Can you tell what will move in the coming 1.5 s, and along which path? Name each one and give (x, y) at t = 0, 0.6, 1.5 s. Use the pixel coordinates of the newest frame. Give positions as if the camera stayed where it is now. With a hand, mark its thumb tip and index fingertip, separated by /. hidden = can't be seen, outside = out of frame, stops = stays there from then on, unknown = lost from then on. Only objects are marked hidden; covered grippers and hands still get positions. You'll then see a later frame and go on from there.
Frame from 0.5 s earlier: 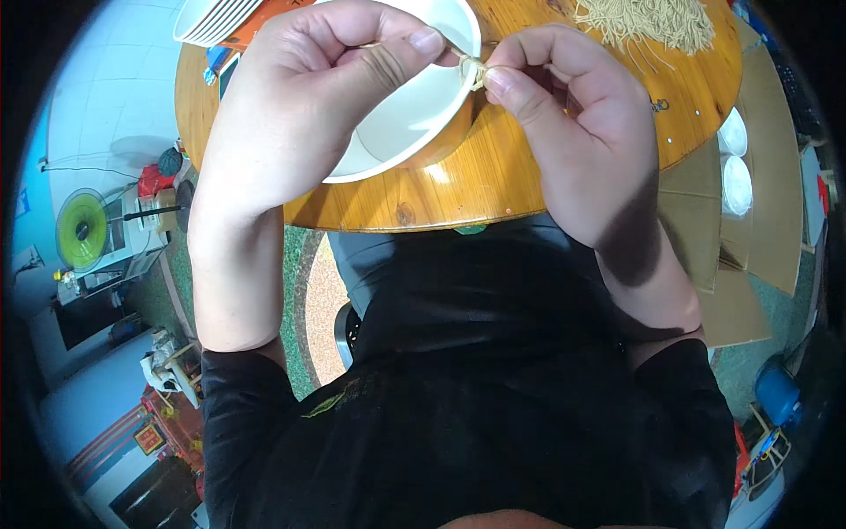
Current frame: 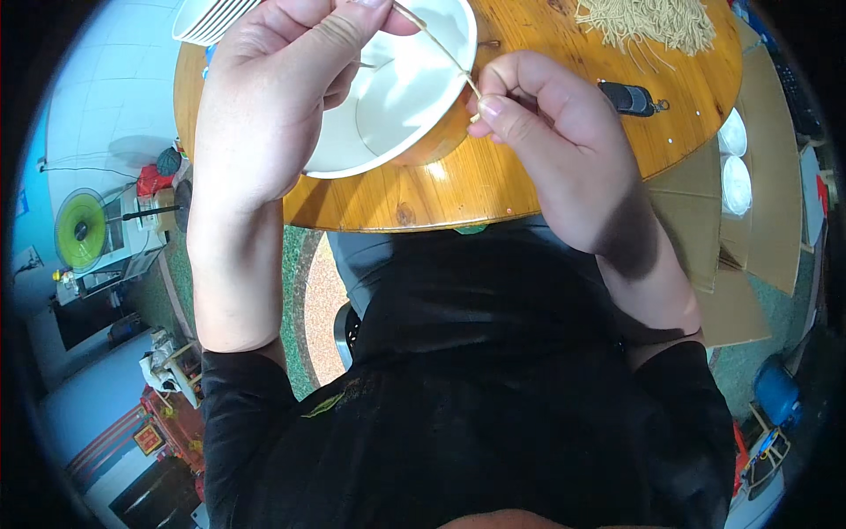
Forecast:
orange paper bucket with white interior: (386, 87) (389, 88) (403, 78)
left hand: (355, 1)/(396, 21) (388, 20)/(413, 42) (402, 23)/(410, 26)
right hand: (488, 107)/(477, 109) (508, 112)/(492, 113) (509, 83)/(488, 62)

